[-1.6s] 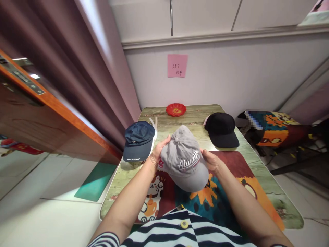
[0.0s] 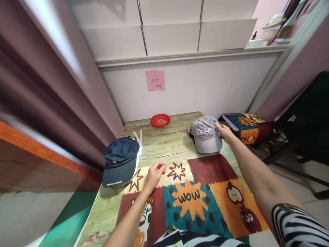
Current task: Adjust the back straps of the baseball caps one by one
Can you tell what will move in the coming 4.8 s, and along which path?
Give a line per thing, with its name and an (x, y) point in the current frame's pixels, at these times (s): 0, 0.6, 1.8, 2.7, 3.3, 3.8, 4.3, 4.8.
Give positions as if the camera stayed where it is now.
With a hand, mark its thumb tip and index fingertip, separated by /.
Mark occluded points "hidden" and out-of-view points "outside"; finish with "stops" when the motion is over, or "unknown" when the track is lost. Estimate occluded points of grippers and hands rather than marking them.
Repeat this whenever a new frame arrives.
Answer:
gray Always baseball cap: (206, 134) (204, 132) (204, 132) (205, 141) (207, 149) stops
navy blue baseball cap: (121, 161) (121, 161) (121, 161) (121, 161) (119, 166) (125, 163) (118, 157) (153, 168)
left hand: (166, 166)/(165, 167) (166, 166)/(165, 168) (165, 166)/(165, 168) (165, 169)/(166, 171) (132, 155)/(131, 152) (114, 152)/(115, 153) (103, 145)/(103, 150) (138, 151)/(137, 156)
right hand: (218, 122)/(219, 125) (194, 137)/(213, 126) (208, 123)/(215, 118) unknown

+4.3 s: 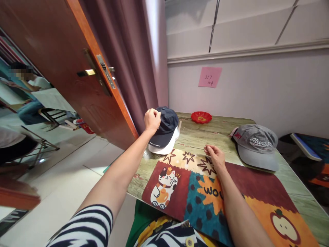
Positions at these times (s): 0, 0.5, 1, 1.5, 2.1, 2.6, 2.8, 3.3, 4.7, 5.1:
navy blue baseball cap: (164, 127) (191, 143) (195, 147) (205, 140) (201, 156) (201, 155) (204, 155) (204, 158) (199, 157) (198, 158)
left hand: (159, 114)/(158, 117) (186, 122)/(184, 126) (174, 128)/(186, 130) (189, 127)/(190, 128) (197, 147)/(195, 144) (192, 144)/(195, 140) (196, 144)/(196, 141) (197, 146)/(196, 145) (192, 142)/(191, 138) (192, 142)/(191, 138)
right hand: (208, 146)/(206, 146) (203, 135)/(199, 132) (216, 137)/(211, 135) (225, 136)/(224, 130) (211, 153)/(210, 154) (208, 149)/(207, 144) (213, 136)/(212, 130) (212, 136)/(210, 130) (200, 139)/(200, 145) (200, 139)/(201, 146)

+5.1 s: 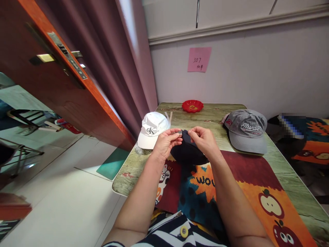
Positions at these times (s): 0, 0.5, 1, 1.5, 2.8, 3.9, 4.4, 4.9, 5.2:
left hand: (180, 135)/(180, 131) (182, 136)/(181, 133) (185, 138)/(184, 137) (182, 138)/(180, 136) (184, 141)/(181, 139) (184, 145)/(187, 140) (185, 144)/(184, 144) (184, 142)/(182, 142) (181, 143)/(177, 143)
right hand: (189, 131)/(190, 138) (187, 135)/(189, 141) (188, 138)/(189, 143) (187, 141)/(188, 143) (187, 141)/(187, 144) (185, 142)/(188, 146) (188, 142)/(189, 145) (189, 141)/(191, 143) (193, 155)/(199, 154)

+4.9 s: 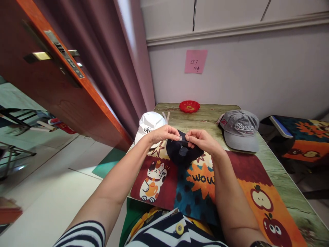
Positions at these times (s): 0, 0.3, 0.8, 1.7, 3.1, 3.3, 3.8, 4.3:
navy blue baseball cap: (183, 149) (181, 148) (181, 149) (177, 143) (212, 159) (234, 146) (244, 128) (240, 133)
left hand: (180, 141)/(179, 140) (177, 142)/(173, 142) (171, 149)/(178, 141) (170, 155)/(177, 151) (195, 139)/(198, 139) (195, 146)/(195, 143) (193, 151)/(195, 152) (192, 151)/(194, 152)
right hand: (185, 139)/(187, 142) (189, 153)/(195, 153) (191, 151)/(191, 146) (186, 153)/(182, 151) (221, 131)/(220, 135) (240, 119)/(236, 121) (256, 100)/(255, 104) (252, 116)/(259, 111)

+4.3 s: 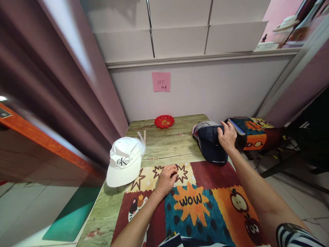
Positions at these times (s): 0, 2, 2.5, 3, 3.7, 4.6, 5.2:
left hand: (176, 174)/(178, 175) (175, 172)/(178, 174) (174, 173)/(178, 174) (175, 172)/(178, 173) (175, 172)/(178, 174) (177, 177)/(179, 176) (118, 150)/(116, 151)

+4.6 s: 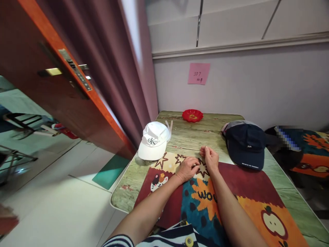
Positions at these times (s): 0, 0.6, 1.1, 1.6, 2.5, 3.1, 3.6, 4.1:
white CK baseball cap: (153, 141) (155, 142) (154, 142) (155, 139) (195, 157) (206, 152) (196, 159) (199, 161)
left hand: (198, 167)/(201, 168) (149, 129)/(148, 129) (147, 129)/(148, 130) (149, 126)/(149, 128) unknown
right hand: (206, 147)/(201, 149) (202, 150)/(200, 152) (201, 149)/(199, 151) (202, 149)/(199, 150) (219, 141)/(209, 139) (231, 140)/(226, 136) (206, 163)/(201, 156) (208, 147)/(207, 149)

